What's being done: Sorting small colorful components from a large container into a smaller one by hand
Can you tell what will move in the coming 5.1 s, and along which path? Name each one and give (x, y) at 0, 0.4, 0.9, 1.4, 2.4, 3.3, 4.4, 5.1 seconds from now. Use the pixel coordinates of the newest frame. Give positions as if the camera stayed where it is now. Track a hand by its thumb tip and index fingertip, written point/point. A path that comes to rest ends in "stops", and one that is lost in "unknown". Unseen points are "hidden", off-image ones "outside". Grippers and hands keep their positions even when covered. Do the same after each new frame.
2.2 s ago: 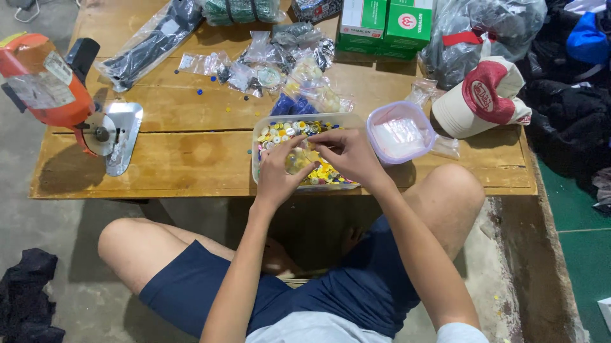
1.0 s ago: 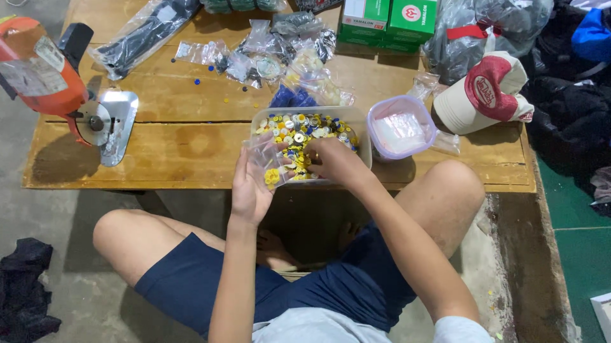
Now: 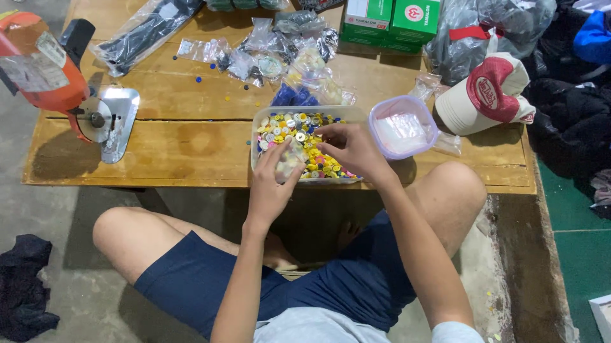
small clear zip bag of yellow buttons: (290, 160) (292, 162) (295, 161) (289, 160) (271, 164) (272, 163) (277, 158) (279, 160)
left hand: (306, 165)/(292, 136) (308, 172)/(291, 138) (308, 172)/(293, 139) (305, 165)/(291, 139) (248, 149)/(278, 140) (251, 150)/(277, 139) (295, 159)/(288, 141) (294, 156)/(284, 141)
right hand: (319, 147)/(314, 133) (310, 150)/(304, 139) (312, 160)/(299, 143) (316, 135)/(312, 120) (319, 142)/(316, 140) (311, 170)/(306, 158) (307, 151)/(302, 143) (307, 151)/(298, 145)

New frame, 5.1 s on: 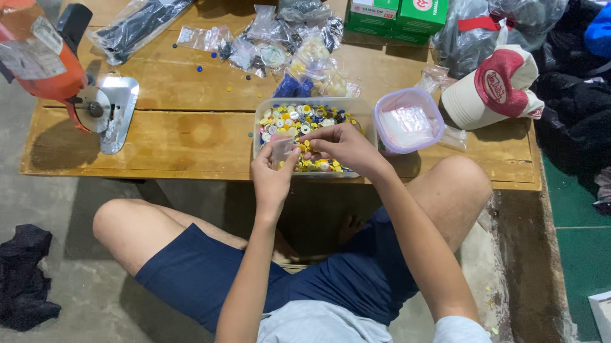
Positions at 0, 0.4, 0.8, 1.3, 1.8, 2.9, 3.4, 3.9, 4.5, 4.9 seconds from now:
small clear zip bag of yellow buttons: (283, 152) (284, 152) (290, 155) (296, 157) (283, 151) (282, 150) (282, 151) (304, 134) (305, 139) (297, 132)
left hand: (298, 149)/(288, 134) (299, 149)/(288, 134) (307, 153)/(295, 134) (308, 155)/(301, 132) (295, 140)/(286, 125) (291, 140)/(283, 128) (295, 142)/(284, 128) (325, 139)/(307, 109) (323, 145)/(311, 115) (313, 132)/(299, 111)
right hand: (312, 144)/(302, 138) (309, 147)/(303, 142) (310, 141)/(305, 139) (308, 145)/(303, 147) (323, 139)/(309, 130) (320, 148)/(314, 139) (315, 148)/(311, 142) (325, 123)/(325, 111) (324, 129)/(312, 117) (331, 120)/(321, 106)

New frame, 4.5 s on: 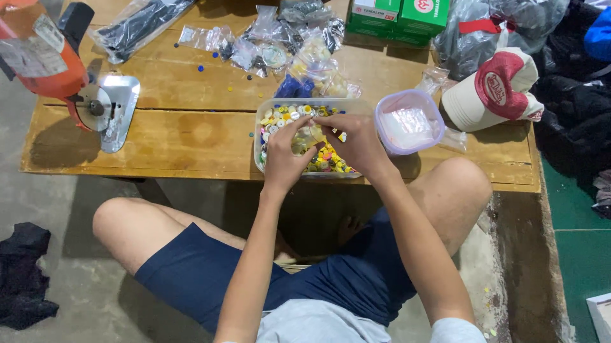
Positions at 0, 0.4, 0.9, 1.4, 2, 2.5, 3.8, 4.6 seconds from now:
small clear zip bag of yellow buttons: (305, 139) (297, 133) (275, 152) (283, 156) (283, 153) (296, 156) (274, 155) (280, 159)
left hand: (323, 146)/(312, 116) (314, 133)/(300, 112) (265, 142)/(278, 129) (276, 144)/(286, 132) (285, 146)/(286, 131) (318, 162)/(299, 136) (264, 141)/(272, 131) (283, 146)/(276, 133)
right hand: (325, 129)/(313, 118) (332, 121)/(322, 107) (328, 139)/(322, 137) (322, 152)/(319, 151) (315, 136)/(313, 128) (314, 144)/(304, 132) (316, 154)/(312, 144) (316, 131)/(311, 133)

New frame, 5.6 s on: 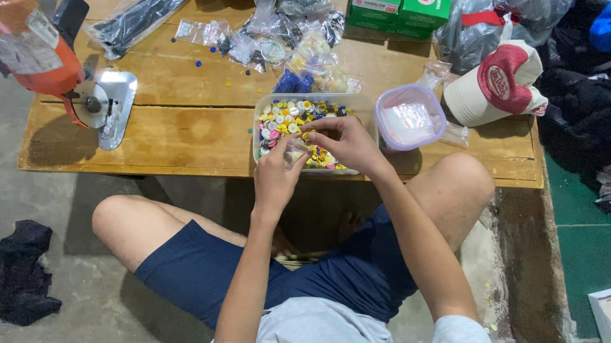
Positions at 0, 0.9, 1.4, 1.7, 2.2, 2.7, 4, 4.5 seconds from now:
small clear zip bag of yellow buttons: (293, 152) (293, 151) (279, 149) (274, 152) (273, 161) stops
left hand: (309, 158)/(300, 136) (310, 153)/(295, 132) (297, 143)/(282, 127) (272, 135)/(276, 128) (269, 139)/(276, 137) (266, 141)/(283, 125) (248, 139)/(275, 129) (260, 139)/(281, 130)
right hand: (307, 136)/(302, 126) (305, 142)/(291, 129) (323, 127)/(314, 117) (326, 128)/(312, 120) (325, 131)/(311, 126) (328, 126)/(308, 109) (316, 146)/(309, 133) (316, 135)/(313, 131)

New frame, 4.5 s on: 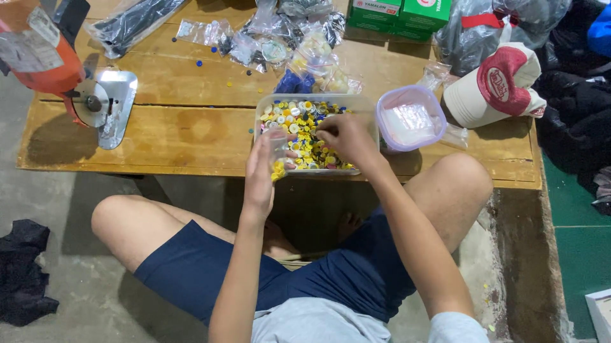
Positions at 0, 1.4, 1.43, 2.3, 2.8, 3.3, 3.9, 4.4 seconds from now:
small clear zip bag of yellow buttons: (277, 155) (280, 129) (280, 128) (296, 138) (285, 133) (278, 133) (278, 132) (290, 139)
left hand: (263, 137)/(284, 129) (287, 117)/(285, 108) (288, 118)/(286, 109) (316, 144)/(300, 118) (284, 130)/(290, 117) (271, 127)/(285, 110) (284, 126)/(280, 108) (314, 148)/(293, 115)
right hand: (318, 135)/(315, 130) (311, 138)/(309, 134) (311, 136)/(309, 132) (315, 129)/(309, 120) (320, 115)/(314, 106) (315, 145)/(312, 137) (315, 139)/(309, 135) (309, 131)/(301, 124)

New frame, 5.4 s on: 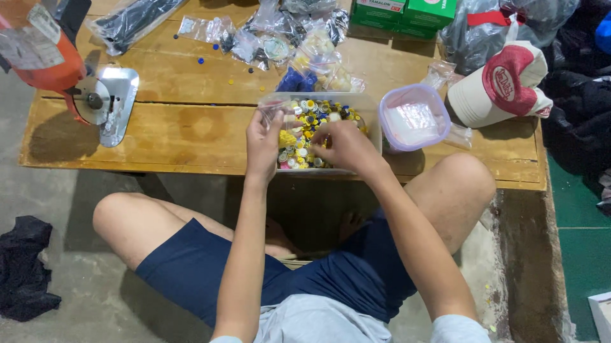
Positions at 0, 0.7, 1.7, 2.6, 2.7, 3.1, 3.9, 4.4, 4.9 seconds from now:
small clear zip bag of yellow buttons: (282, 122) (278, 122) (286, 122) (287, 122) (287, 123) (286, 123) (290, 126) (293, 129) (313, 131)
left hand: (282, 112)/(283, 102) (283, 118)/(276, 106) (293, 117)/(286, 107) (297, 119)/(286, 106) (296, 119)/(285, 107) (296, 120)/(285, 107) (301, 124)/(290, 109) (307, 126)/(298, 118) (325, 142)/(313, 120)
right hand: (311, 151)/(312, 145) (318, 132)/(313, 129) (323, 155)/(323, 144) (325, 146)/(324, 139) (326, 144)/(323, 137) (322, 148)/(326, 136) (326, 141)/(321, 132) (323, 150)/(321, 142) (332, 125)/(333, 117)

